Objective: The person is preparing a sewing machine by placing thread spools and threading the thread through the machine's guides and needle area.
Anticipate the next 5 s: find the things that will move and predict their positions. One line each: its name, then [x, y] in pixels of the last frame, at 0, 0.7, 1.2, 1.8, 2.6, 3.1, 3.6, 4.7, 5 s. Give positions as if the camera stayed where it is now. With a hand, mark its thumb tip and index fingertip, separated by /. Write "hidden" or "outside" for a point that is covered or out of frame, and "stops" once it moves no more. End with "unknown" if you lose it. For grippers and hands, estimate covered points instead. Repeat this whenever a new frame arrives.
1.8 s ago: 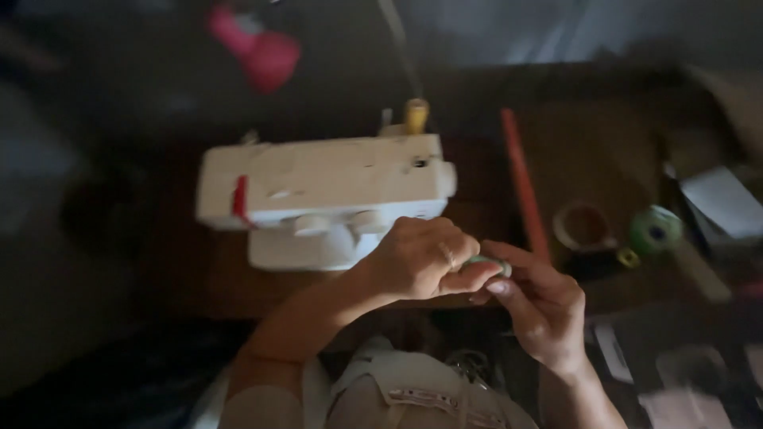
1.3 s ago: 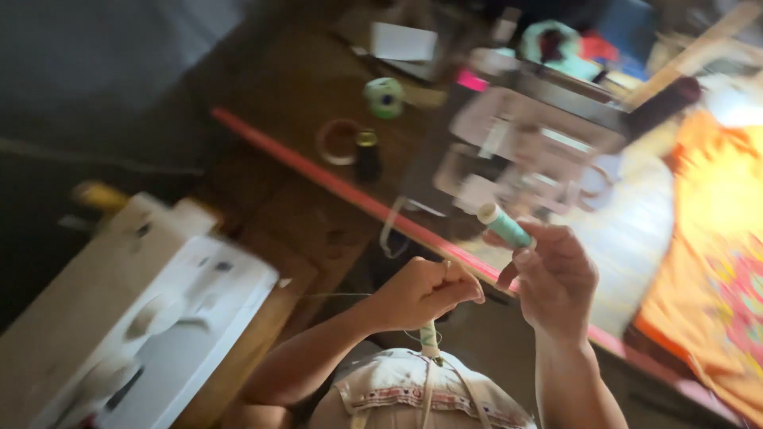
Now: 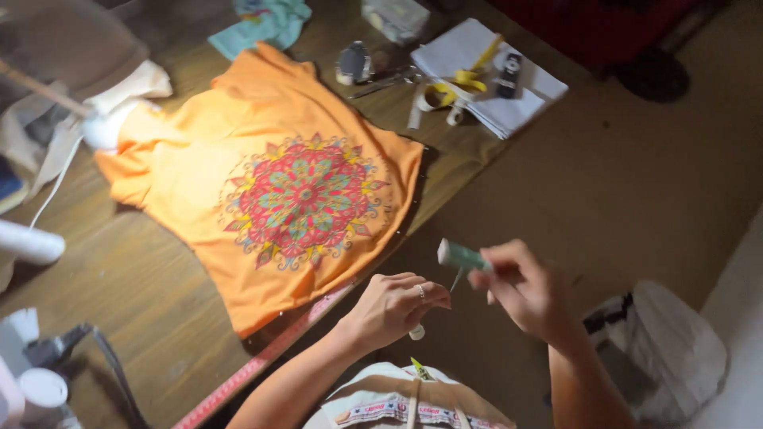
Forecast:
teal thread spool: [465, 256] [477, 352] [471, 370] [474, 382] [754, 344] hidden hidden [562, 271] [570, 269]
thin pale green thread spool: [416, 329] [434, 338] [432, 340] [429, 347] [376, 354] [350, 358] [454, 346] hidden hidden
left hand: [435, 295]/[443, 299] [456, 304]/[459, 314] [450, 312]/[459, 318] [464, 313]/[472, 316] [415, 350]/[388, 359] [342, 364]/[356, 355] [460, 361]/[466, 340] [345, 367]/[341, 368] [326, 321]/[347, 307]
right hand: [480, 288]/[484, 273] [549, 354]/[513, 345] [555, 339]/[512, 347] [495, 385]/[495, 375] [748, 387]/outside unknown

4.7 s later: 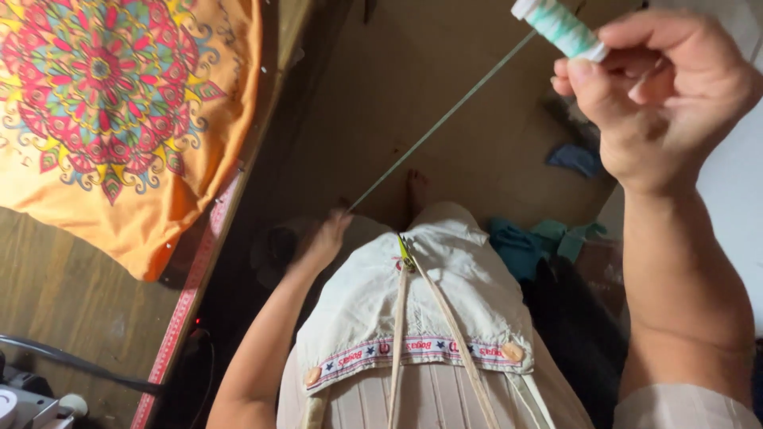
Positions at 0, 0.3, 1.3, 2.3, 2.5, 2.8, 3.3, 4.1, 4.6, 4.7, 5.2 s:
teal thread spool: [559, 27] [573, 17] [471, 214] [450, 106] [464, 175] [467, 211] [453, 188] [445, 235] [452, 174] [450, 161] [457, 221]
left hand: [343, 219]/[342, 219] [299, 191]/[313, 168] [466, 157]/[446, 192] [426, 134]/[418, 173] [419, 135]/[414, 174] [424, 152]/[414, 188] [435, 175]/[417, 203] [449, 183]/[424, 213] [451, 195]/[428, 219] [452, 196]/[428, 220] [459, 210]/[428, 233]
right hand: [573, 48]/[603, 36] [590, 42]/[619, 27] [502, 199]/[497, 190] [475, 113]/[480, 101] [495, 154]/[491, 143] [490, 181]/[490, 170] [476, 190]/[475, 187] [477, 251]/[476, 241] [459, 195]/[471, 188] [463, 193]/[473, 186] [484, 244]/[489, 234]

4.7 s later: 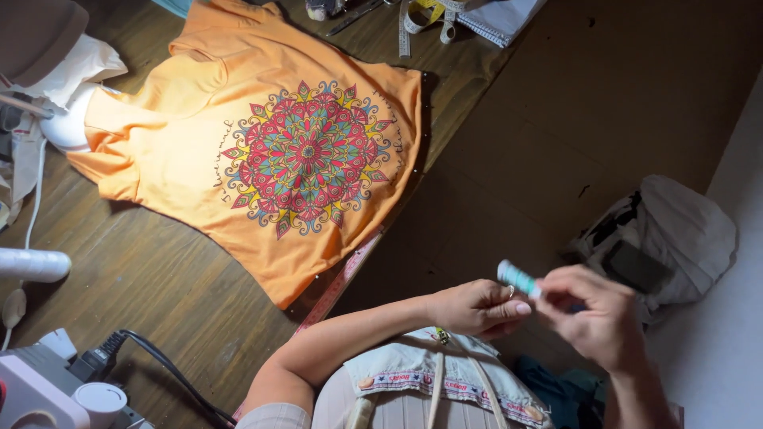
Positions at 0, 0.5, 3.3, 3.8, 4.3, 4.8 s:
teal thread spool: [520, 280] [533, 327] hidden hidden hidden hidden
left hand: [526, 307]/[498, 328] [529, 322]/[495, 342] unknown
right hand: [531, 308]/[540, 303] [559, 351]/[563, 342] unknown

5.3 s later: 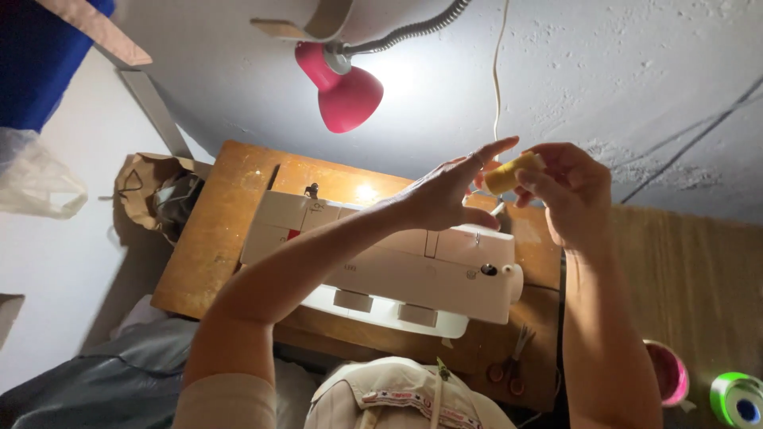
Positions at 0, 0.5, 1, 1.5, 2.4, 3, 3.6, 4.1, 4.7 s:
small yellow thread spool: [513, 174] [521, 171] [468, 198] [461, 200] stops
large yellow thread cone: hidden hidden hidden [479, 227] [633, 170] [552, 160] [514, 141] [511, 122] [527, 120]
left hand: [497, 228]/[511, 139] [451, 177]/[452, 177] [442, 233]/[438, 231] [458, 241]/[459, 242] [566, 219]/[554, 132] [532, 195]/[524, 149] [488, 166]/[498, 116] [490, 156]/[482, 107] [499, 157]/[466, 81]
right hand: [522, 168]/[529, 154] [531, 172]/[535, 147] [476, 209]/[468, 179] [473, 249]/[465, 219] [641, 203]/[670, 140] [557, 192]/[577, 155] [536, 173]/[547, 146] [544, 177]/[561, 154] [572, 137]/[576, 93]

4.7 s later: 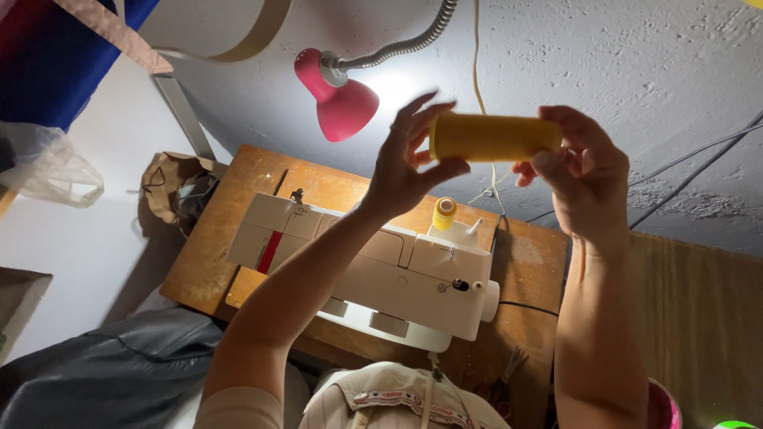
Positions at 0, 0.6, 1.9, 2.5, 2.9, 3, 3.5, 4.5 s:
large yellow thread cone: [495, 138] [515, 146] hidden hidden hidden hidden hidden hidden
left hand: [466, 173]/[439, 98] [472, 182]/[474, 180] [487, 169]/[480, 176] [432, 266]/[433, 265] [414, 274]/[413, 278] [413, 273]/[413, 277] [436, 245]/[432, 245] [452, 219]/[447, 223]
right hand: [536, 157]/[543, 114] [528, 163]/[546, 128] [488, 221]/[472, 200] [450, 254]/[445, 247] [452, 237]/[437, 237] [456, 233]/[447, 243] [454, 208]/[450, 203] [476, 203]/[475, 194]

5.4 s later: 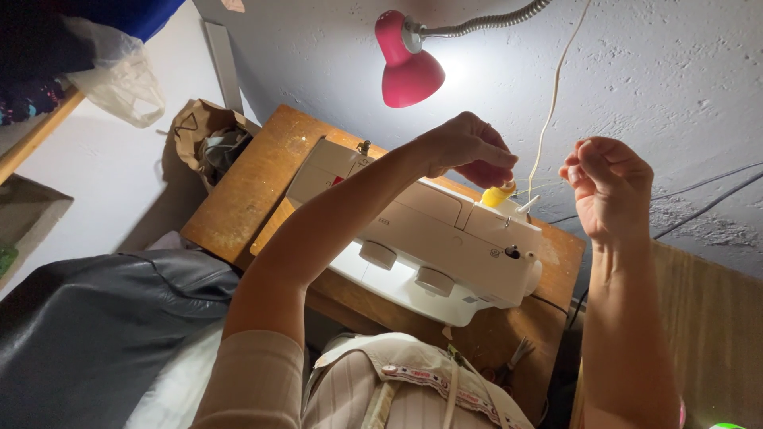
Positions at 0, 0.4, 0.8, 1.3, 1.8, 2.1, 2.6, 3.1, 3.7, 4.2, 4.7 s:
left hand: [515, 164]/[511, 165] [512, 164]/[507, 167] [515, 165]/[512, 165] [524, 168]/[518, 169] [525, 174]/[518, 172] [516, 174]/[515, 172] [513, 177]/[508, 179] [515, 180]/[511, 182] [475, 152]/[479, 154] [551, 168]/[549, 166] [563, 168]/[567, 174]
right hand: [580, 147]/[581, 149] [585, 141]/[589, 143] [590, 135]/[592, 138] [560, 181]/[557, 178] [520, 211]/[521, 155] [515, 192]/[521, 172] [540, 178]/[542, 170] [553, 167]/[556, 164] [561, 162]/[564, 160] [562, 162]/[564, 157] [574, 176]/[578, 167]

